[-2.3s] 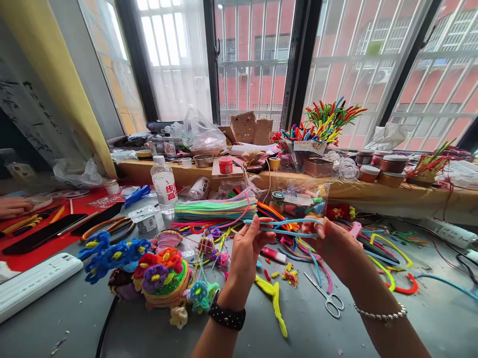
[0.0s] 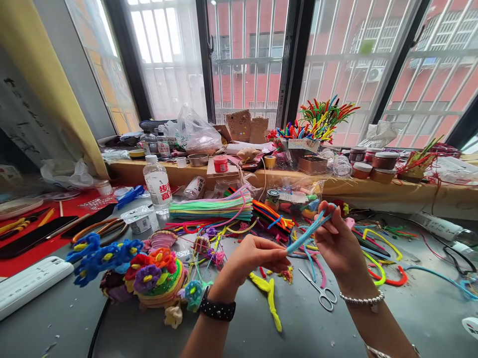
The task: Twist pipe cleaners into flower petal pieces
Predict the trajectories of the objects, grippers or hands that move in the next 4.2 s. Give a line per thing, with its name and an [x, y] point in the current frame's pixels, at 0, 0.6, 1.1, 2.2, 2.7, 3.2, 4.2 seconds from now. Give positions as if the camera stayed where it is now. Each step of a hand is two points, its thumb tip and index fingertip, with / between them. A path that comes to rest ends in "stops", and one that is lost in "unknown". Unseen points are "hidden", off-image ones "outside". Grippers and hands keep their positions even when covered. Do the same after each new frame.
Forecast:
light blue pipe cleaner: [308, 233] [295, 249] [285, 264] [281, 267] [290, 261] [291, 256] [295, 256]
left hand: [288, 253]/[290, 259] [294, 262]/[298, 264] [294, 252]/[298, 255] [291, 253]/[293, 260] [298, 265]/[302, 271] [298, 264]/[301, 273] [302, 270]/[305, 279]
right hand: [336, 208]/[332, 209] [302, 220]/[297, 220] [283, 230]/[279, 229] [284, 230]/[281, 234] [296, 220]/[292, 222] [302, 216]/[296, 216] [304, 218]/[303, 218]

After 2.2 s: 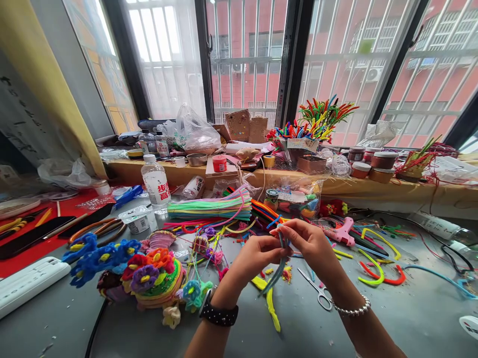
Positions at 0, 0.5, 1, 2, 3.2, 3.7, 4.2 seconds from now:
light blue pipe cleaner: [279, 266] [289, 261] [290, 255] [294, 256] [256, 215] [263, 237] [265, 241]
left hand: [290, 253]/[291, 259] [297, 265]/[301, 271] [297, 263]/[299, 273] [300, 269]/[303, 279] [270, 227]/[273, 229] [248, 217]/[247, 212] [266, 220]/[275, 232]
right hand: [283, 230]/[279, 234] [294, 219]/[290, 222] [301, 216]/[295, 216] [303, 218]/[301, 217] [268, 244]/[266, 255] [286, 259]/[290, 275] [283, 262]/[286, 276]

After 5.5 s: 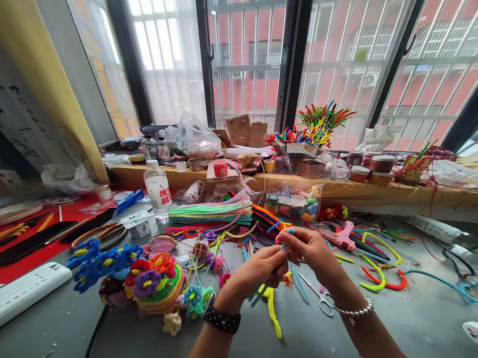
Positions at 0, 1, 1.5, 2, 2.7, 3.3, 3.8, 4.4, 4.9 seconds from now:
light blue pipe cleaner: [273, 266] [296, 237] [283, 238] [282, 240] [276, 237] [282, 236] [283, 236] [273, 231] [269, 230]
light blue pipe cleaner: [297, 276] [297, 276] [297, 276] [297, 276] [297, 276] [297, 276] [297, 276] [300, 277] [296, 239]
left hand: [290, 250]/[292, 267] [283, 242]/[282, 246] [280, 240]/[277, 229] [277, 239]/[278, 238] [271, 235]/[270, 235] [278, 245]/[284, 237] [280, 244]/[282, 243] [276, 239]/[275, 242] [274, 234]/[272, 237]
right hand: [284, 234]/[281, 241] [304, 223]/[304, 223] [292, 233]/[295, 240] [287, 237]/[287, 241] [286, 241]/[279, 235] [290, 243]/[285, 245] [290, 234]/[285, 235] [297, 265]/[300, 269] [303, 242]/[301, 246]

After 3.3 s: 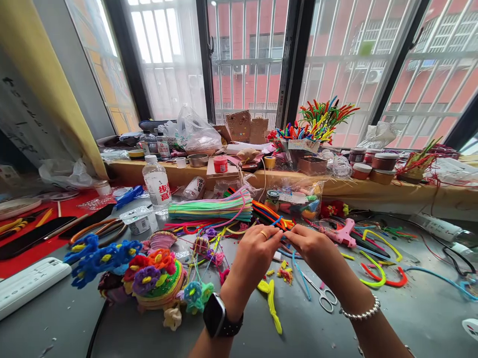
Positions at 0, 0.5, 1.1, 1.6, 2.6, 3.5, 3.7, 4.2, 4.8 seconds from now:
light blue pipe cleaner: [282, 233] [284, 232] [274, 228] [269, 226] [266, 224] stops
light blue pipe cleaner: [297, 270] [297, 270] [300, 273] [297, 236] [288, 243] [281, 241] [280, 244] stops
left hand: [279, 242]/[285, 234] [281, 241]/[282, 240] [277, 235]/[275, 239] [275, 231]/[273, 234] [270, 228]/[270, 229] stops
right hand: [291, 239]/[286, 242] [291, 230]/[286, 232] [297, 262]/[300, 266] [304, 239]/[301, 243] [299, 232]/[307, 244] [294, 247]/[295, 253] [292, 249]/[293, 256] stops

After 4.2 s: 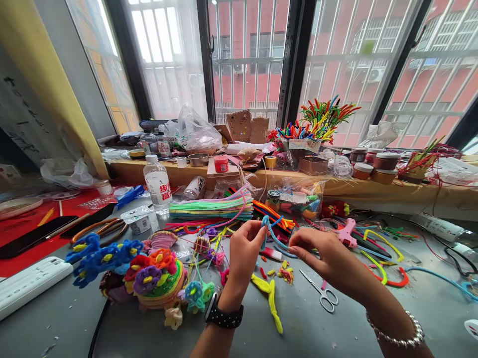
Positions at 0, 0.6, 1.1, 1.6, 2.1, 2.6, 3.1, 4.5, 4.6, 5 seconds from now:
light blue pipe cleaner: [265, 223] [266, 222] [267, 222] [283, 229] [281, 226] [270, 225] [270, 225] [288, 234] [288, 233] [282, 230]
light blue pipe cleaner: [282, 244] [282, 245] [283, 244] [287, 230] [288, 227] [297, 227] [299, 221] [301, 217] [304, 218] [300, 220]
left hand: [268, 226]/[268, 226] [270, 227]/[269, 227] [270, 227]/[270, 227] [284, 238]/[286, 233] [284, 236]/[284, 230] [277, 228]/[280, 226] [280, 229]/[283, 224] [288, 239]/[292, 244] [287, 238]/[291, 239] [284, 238]/[285, 226]
right hand: [293, 247]/[293, 254] [292, 249]/[291, 256] [297, 247]/[296, 254] [294, 233]/[291, 235] [297, 230]/[295, 230] [295, 228]/[294, 225] [291, 224]/[288, 225] [293, 224]/[291, 229] [297, 220]/[295, 225] [292, 222]/[289, 224]

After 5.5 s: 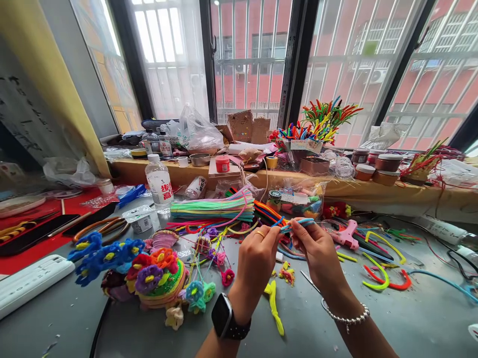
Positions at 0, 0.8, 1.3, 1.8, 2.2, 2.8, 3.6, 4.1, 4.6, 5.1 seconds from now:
light blue pipe cleaner: [282, 229] [286, 232] [284, 229] [284, 230] [283, 228] [283, 227] [282, 229] [285, 233] [281, 260] [285, 230]
left hand: [281, 237]/[282, 231] [285, 239]/[285, 234] [281, 238]/[280, 233] [282, 238]/[283, 232] [280, 234]/[282, 231] [280, 236]/[283, 229] [280, 238]/[282, 231] [282, 237]/[286, 241] [288, 243]/[291, 254] [282, 237]/[285, 236]
right hand: [294, 224]/[291, 225] [301, 220]/[296, 221] [287, 231]/[286, 232] [288, 228]/[288, 235] [288, 227]/[288, 234] [288, 230]/[288, 233] [285, 233]/[286, 233] [288, 232]/[289, 238] [292, 233]/[291, 239] [289, 228]/[289, 235]

